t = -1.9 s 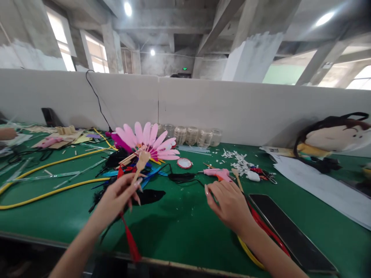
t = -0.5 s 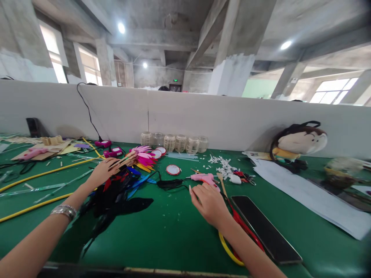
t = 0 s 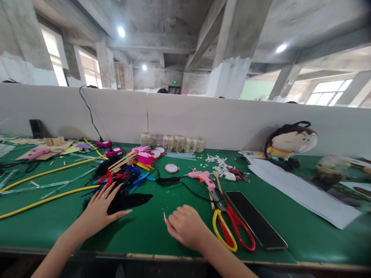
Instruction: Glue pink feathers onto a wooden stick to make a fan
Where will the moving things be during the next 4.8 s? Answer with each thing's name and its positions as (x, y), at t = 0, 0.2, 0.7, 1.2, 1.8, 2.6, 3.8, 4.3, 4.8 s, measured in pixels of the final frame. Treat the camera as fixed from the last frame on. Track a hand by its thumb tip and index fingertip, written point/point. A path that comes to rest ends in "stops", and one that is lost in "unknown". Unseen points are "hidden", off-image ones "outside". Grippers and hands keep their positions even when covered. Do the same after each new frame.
bunch of black feathers: (121, 201) (118, 201) (106, 187) (103, 183) (105, 191) (106, 186) (101, 194) stops
wooden stick with red tassel: (212, 201) (212, 201) (212, 201) (212, 201) (212, 201) (212, 201) (208, 200) (220, 192) (232, 185)
left hand: (123, 209)/(122, 184) (120, 206)/(121, 191) (108, 189)/(111, 183) (99, 178)/(96, 174) (100, 190)/(100, 177) (113, 196)/(115, 184) (110, 194)/(107, 188) stops
right hand: (169, 218)/(174, 225) (167, 224)/(172, 229) (169, 220)/(175, 226) (169, 220)/(174, 226) (174, 212)/(179, 220) (218, 186)/(223, 186) (208, 209)/(212, 211) (220, 185)/(223, 195) (248, 173)/(246, 182)

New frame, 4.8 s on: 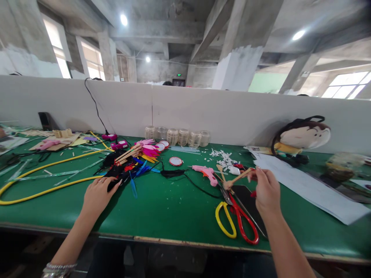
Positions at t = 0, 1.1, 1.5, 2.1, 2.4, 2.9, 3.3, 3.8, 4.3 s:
wooden stick with red tassel: (238, 178) (179, 197) (170, 195) (169, 196) (169, 196) (168, 198) (171, 198) (164, 211) (163, 216)
scissors with red and yellow handles: (228, 202) (228, 202) (228, 202) (228, 202) (228, 202) (229, 203) (230, 203) (211, 205) (187, 208)
left hand: (118, 183)/(115, 179) (179, 207)/(173, 193) (172, 202)/(169, 191) (170, 200)/(170, 192) (169, 199)/(171, 192) (169, 198)/(172, 191) (169, 206)/(173, 197) (165, 210)/(167, 199) (165, 213)/(161, 204)
right hand: (255, 166)/(253, 175) (162, 240)/(163, 238) (158, 244)/(158, 236) (194, 180)/(194, 181) (199, 186)/(199, 185) (224, 210)/(231, 210) (234, 221)/(243, 221) unknown

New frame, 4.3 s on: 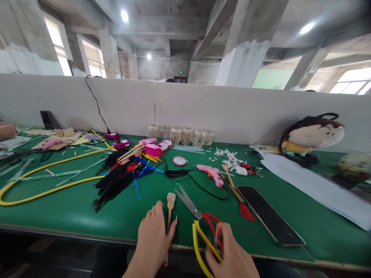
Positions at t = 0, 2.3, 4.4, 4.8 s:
wooden stick with red tassel: (169, 221) (168, 213) (148, 188) (154, 199)
scissors with red and yellow handles: (198, 216) hidden hidden (208, 205)
left hand: (171, 217)/(165, 207) (166, 210)/(167, 212) (144, 191)/(151, 194) (156, 199)/(154, 206)

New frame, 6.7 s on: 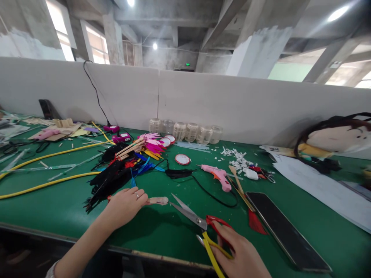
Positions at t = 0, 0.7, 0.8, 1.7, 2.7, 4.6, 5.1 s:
wooden stick with red tassel: (145, 202) (144, 206) (145, 208) (145, 210) (166, 233) (157, 218) (161, 225)
scissors with red and yellow handles: (203, 225) (203, 224) (204, 226) (203, 225) (215, 209) (209, 203) (209, 203)
left hand: (145, 197)/(141, 202) (144, 206)/(142, 208) (144, 207)/(143, 210) (147, 208)/(144, 211) (167, 225)/(166, 225) (160, 221)/(167, 222) (162, 221)/(164, 223)
right hand: (213, 240)/(208, 223) (215, 237)/(209, 224) (217, 239)/(211, 223) (217, 237)/(209, 219) (225, 221)/(225, 210) (173, 260)/(167, 261) (167, 265)/(171, 273)

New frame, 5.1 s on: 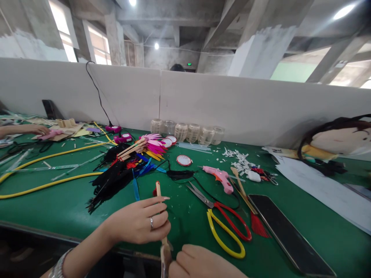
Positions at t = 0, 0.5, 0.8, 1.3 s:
wooden stick with red tassel: (162, 228) (174, 230) (169, 217) (150, 204)
left hand: (164, 223)/(166, 225) (174, 220)/(178, 221) (168, 213)/(177, 209) (152, 204)/(160, 201)
right hand: (169, 268)/(173, 276) (197, 235)/(202, 271) (196, 214)/(198, 258) (211, 206)/(214, 211)

